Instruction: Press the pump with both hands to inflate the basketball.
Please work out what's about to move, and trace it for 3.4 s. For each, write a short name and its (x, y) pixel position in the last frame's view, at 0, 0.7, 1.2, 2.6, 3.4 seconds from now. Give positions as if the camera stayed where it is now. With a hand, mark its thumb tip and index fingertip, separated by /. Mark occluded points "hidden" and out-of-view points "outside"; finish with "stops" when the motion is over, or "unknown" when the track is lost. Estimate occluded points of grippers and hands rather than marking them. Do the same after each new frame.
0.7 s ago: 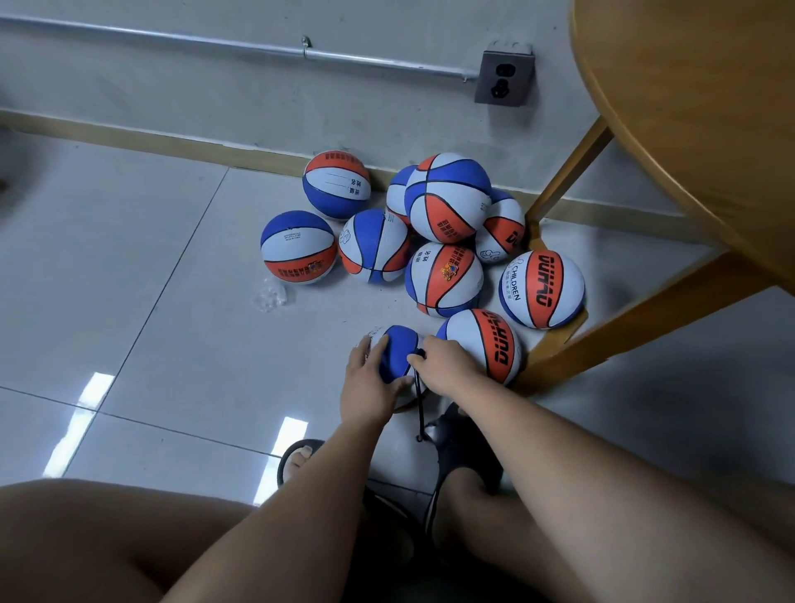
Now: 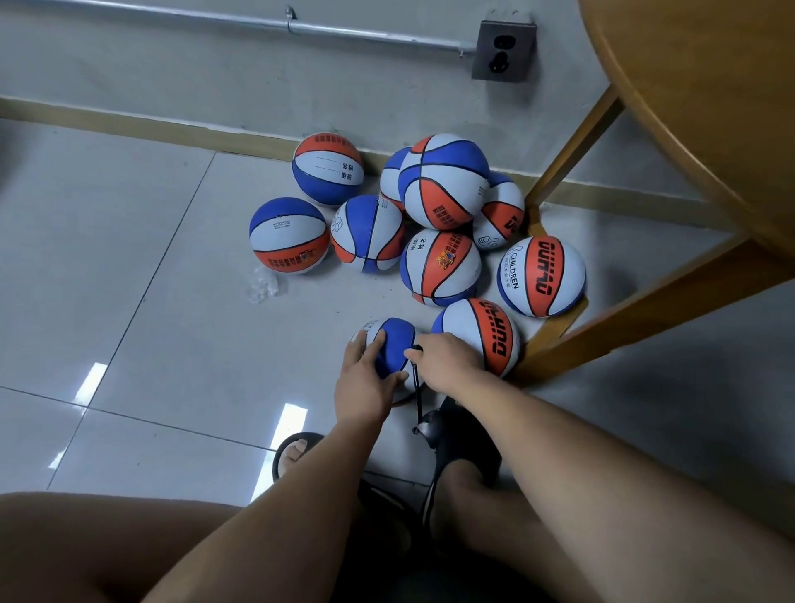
black hand air pump: (429, 414) (432, 399) (407, 416) (271, 272) (261, 304)
red, white and blue basketball: (388, 356) (389, 362) (379, 305) stops
left hand: (405, 371)/(379, 329) (387, 377)/(384, 377) (404, 404)/(411, 421) (249, 239)/(265, 237) (259, 292)/(264, 281)
right hand: (410, 348)/(422, 358) (433, 360)/(443, 386) (429, 419)/(419, 424) (287, 181)/(278, 204) (274, 266)/(276, 275)

